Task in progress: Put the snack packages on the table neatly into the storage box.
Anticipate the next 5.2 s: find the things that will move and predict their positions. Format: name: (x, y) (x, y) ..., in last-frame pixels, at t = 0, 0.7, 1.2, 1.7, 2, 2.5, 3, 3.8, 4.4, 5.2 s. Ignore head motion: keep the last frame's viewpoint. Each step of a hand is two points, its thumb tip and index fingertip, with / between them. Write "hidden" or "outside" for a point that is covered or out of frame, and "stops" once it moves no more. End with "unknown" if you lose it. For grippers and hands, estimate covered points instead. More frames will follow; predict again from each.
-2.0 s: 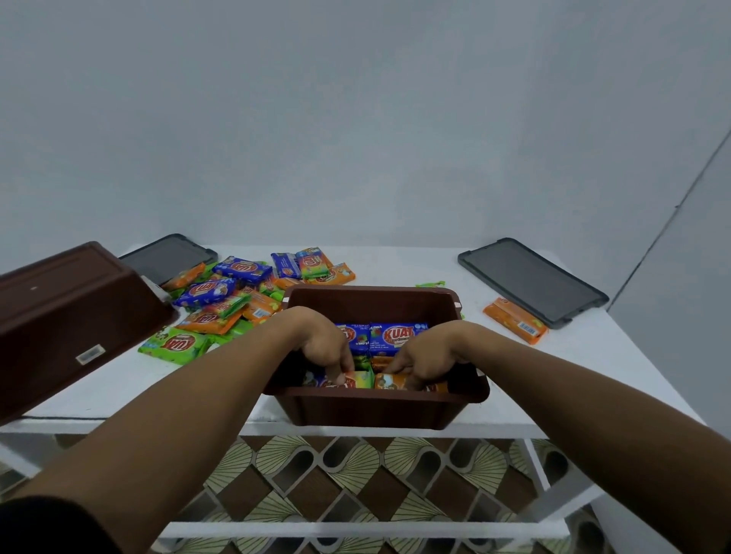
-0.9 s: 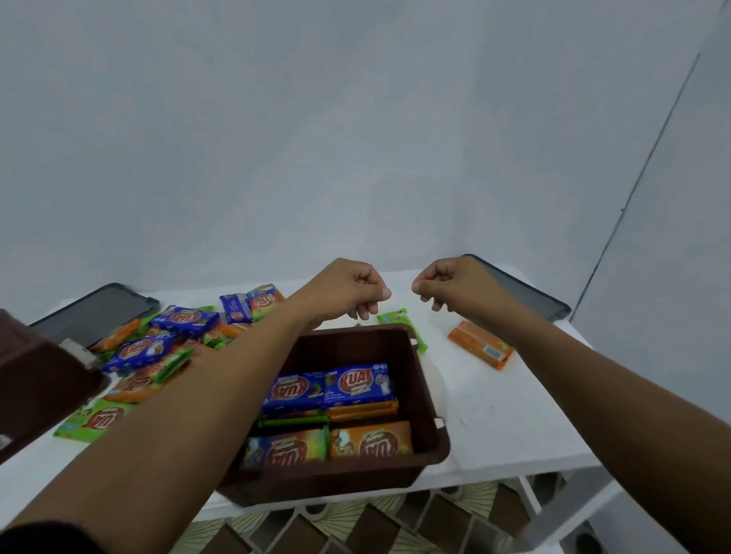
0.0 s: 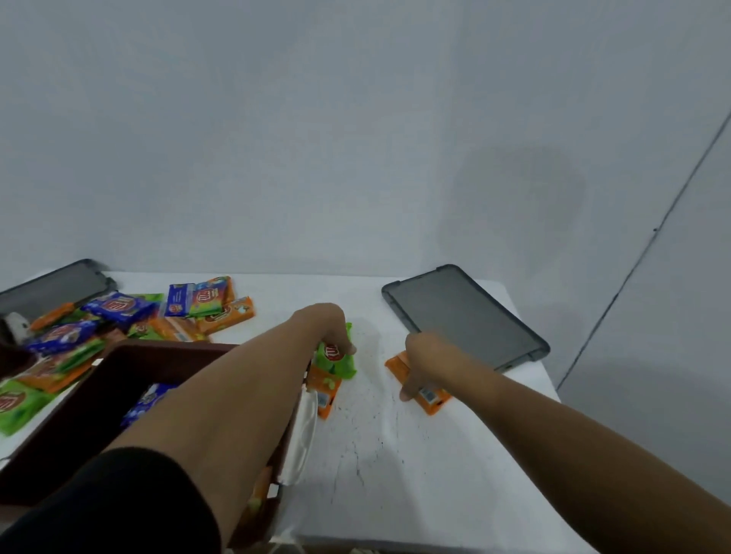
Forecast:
green snack package: (335, 354) (338, 304) (251, 300) (149, 376) (174, 414) (171, 408) (172, 401) stops
orange snack package: (418, 383) (406, 325) (336, 311) (216, 375) (232, 407) (231, 408) (238, 403) (247, 401) stops
orange snack package: (323, 391) (323, 391) (323, 391) (323, 391) (323, 391) (323, 391) (323, 391) (323, 391) (323, 391) (332, 377)
left hand: (356, 347)/(328, 337) (334, 309)/(341, 298) (265, 308)/(279, 289) (149, 407)/(188, 375) (156, 455)/(190, 395) (159, 434)/(180, 383) (155, 411)/(172, 393) (174, 311)/(175, 316) (244, 326)/(245, 324) (251, 348)/(258, 337)
right hand: (401, 396)/(416, 363) (404, 316)/(398, 320) (303, 323)/(322, 294) (199, 414)/(210, 359) (214, 443)/(222, 383) (207, 436)/(225, 372) (223, 426)/(235, 387) (257, 315)/(256, 315) (305, 350)/(304, 337) (321, 370)/(319, 367)

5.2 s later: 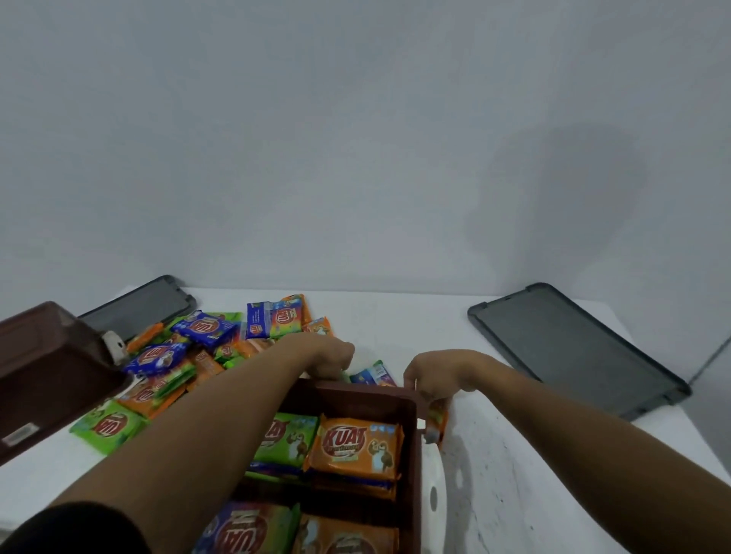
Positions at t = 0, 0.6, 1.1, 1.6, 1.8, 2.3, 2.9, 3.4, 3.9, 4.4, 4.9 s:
green snack package: (340, 376) (337, 353) (309, 348) (212, 490) (228, 516) (238, 532) (253, 522) (242, 522) stops
orange snack package: (437, 418) (417, 347) (381, 344) (314, 499) (330, 537) (326, 527) (335, 528) (349, 532) stops
orange snack package: (318, 329) (318, 329) (318, 329) (318, 329) (318, 329) (318, 329) (318, 329) (318, 329) (318, 329) (307, 340) (317, 346)
left hand: (339, 377)/(343, 363) (338, 337)/(330, 331) (300, 311)/(298, 322) (198, 479)/(201, 460) (198, 521)/(212, 486) (200, 543)/(247, 524) (228, 528)/(271, 500) (223, 378)/(212, 389) (242, 308)/(246, 310) (292, 313)/(283, 303) (300, 328)/(288, 309)
right hand: (418, 406)/(414, 401) (409, 349)/(396, 343) (365, 308)/(352, 337) (282, 513)/(298, 457) outside/(312, 484) (324, 553)/(312, 509) outside/(309, 513) (298, 372)/(298, 375) (300, 313)/(300, 308) (311, 346)/(307, 323) (309, 359)/(316, 331)

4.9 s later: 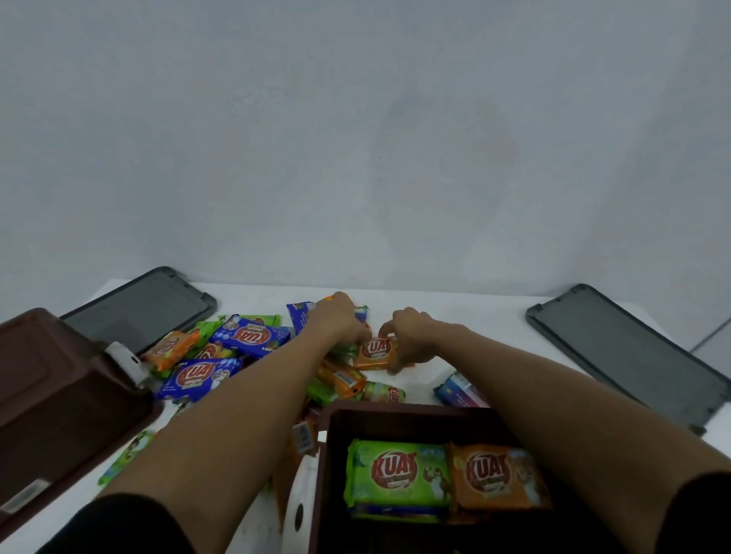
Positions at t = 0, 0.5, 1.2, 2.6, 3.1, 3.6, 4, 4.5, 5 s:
rainbow snack package: (352, 329) (366, 320) (440, 467) (413, 472) (404, 466) stops
orange snack package: (378, 352) (416, 328) (542, 459) (488, 473) (496, 469) stops
blue snack package: (300, 316) (300, 316) (300, 316) (300, 316) (300, 316) (300, 316) (300, 316) (316, 324) (299, 293)
orange snack package: hidden hidden (344, 317) (344, 317) (344, 317) (344, 317) (344, 317) (344, 316) (342, 298)
left hand: (368, 335)/(346, 312) (356, 339)/(368, 320) (411, 514)/(433, 482) (405, 494)/(423, 452) (382, 367)/(389, 372) (310, 291)/(311, 295) (297, 310)/(296, 308) (313, 326)/(293, 312) (300, 278)/(298, 281)
right hand: (383, 370)/(378, 337) (424, 350)/(419, 317) (586, 515)/(567, 444) (509, 521)/(477, 454) (482, 365)/(474, 365) (345, 290)/(344, 293) (334, 299)/(337, 294) (341, 310)/(354, 313) (343, 295)/(346, 295)

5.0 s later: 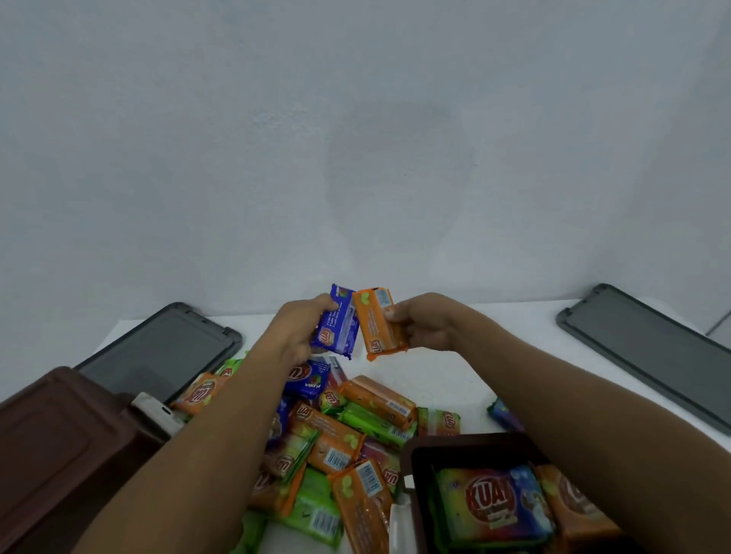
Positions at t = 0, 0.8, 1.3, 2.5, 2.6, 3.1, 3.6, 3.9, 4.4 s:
blue snack package: (337, 321) (509, 486) outside outside outside outside outside stops
orange snack package: (379, 321) (604, 493) outside outside outside outside outside stops
left hand: (339, 306)/(335, 308) (539, 480)/(516, 454) outside outside outside outside outside outside outside/(566, 553)
right hand: (385, 319)/(384, 318) (624, 551)/(581, 477) outside/(628, 550) outside outside outside outside outside (725, 543)/(697, 537)

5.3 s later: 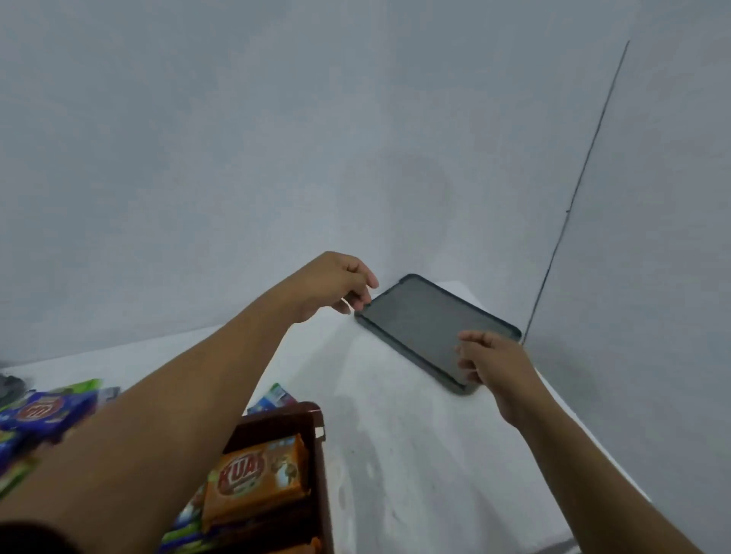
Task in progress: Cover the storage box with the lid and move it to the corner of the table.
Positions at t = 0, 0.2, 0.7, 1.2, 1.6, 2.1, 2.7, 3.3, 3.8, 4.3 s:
gray box lid: (434, 331) (434, 331) (444, 331) (422, 317) (347, 310) (220, 370) (187, 422) (158, 543) (177, 553) (186, 548)
left hand: (358, 291)/(370, 291) (380, 284)/(387, 281) (411, 279)/(376, 275) (361, 281)/(352, 282) (258, 289)/(261, 292) (66, 380)/(93, 374) (3, 461)/(29, 431) outside (14, 541)/(13, 522) (20, 535)/(43, 541)
right hand: (464, 350)/(457, 342) (494, 344)/(490, 342) (504, 353)/(500, 349) (494, 339)/(486, 326) (441, 302)/(425, 304) (341, 331)/(323, 331) (337, 390)/(328, 366) (326, 462)/(316, 445) (314, 486)/(316, 454) (316, 492)/(315, 479)

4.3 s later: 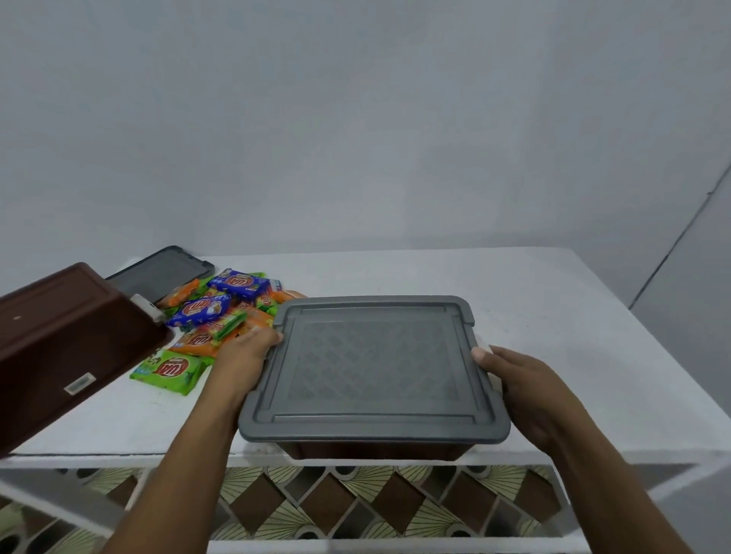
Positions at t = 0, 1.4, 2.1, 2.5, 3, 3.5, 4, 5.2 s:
brown storage box: (375, 443) (375, 443) (375, 443) (375, 443) (375, 443) (375, 445) (371, 383) (407, 250)
gray box lid: (375, 368) (374, 367) (374, 368) (375, 368) (374, 367) (377, 367) (379, 302) (404, 217)
left hand: (280, 331)/(284, 343) (284, 331)/(287, 347) (290, 363)/(291, 332) (281, 332)/(282, 316) (285, 331)/(286, 339) (279, 318)/(283, 336) (270, 249)/(273, 279) (348, 189)/(339, 214)
right hand: (475, 350)/(464, 349) (467, 334)/(472, 365) (465, 335)/(469, 367) (466, 335)/(477, 365) (467, 334)/(468, 368) (472, 325)/(461, 350) (484, 262)/(478, 289) (464, 194)/(461, 219)

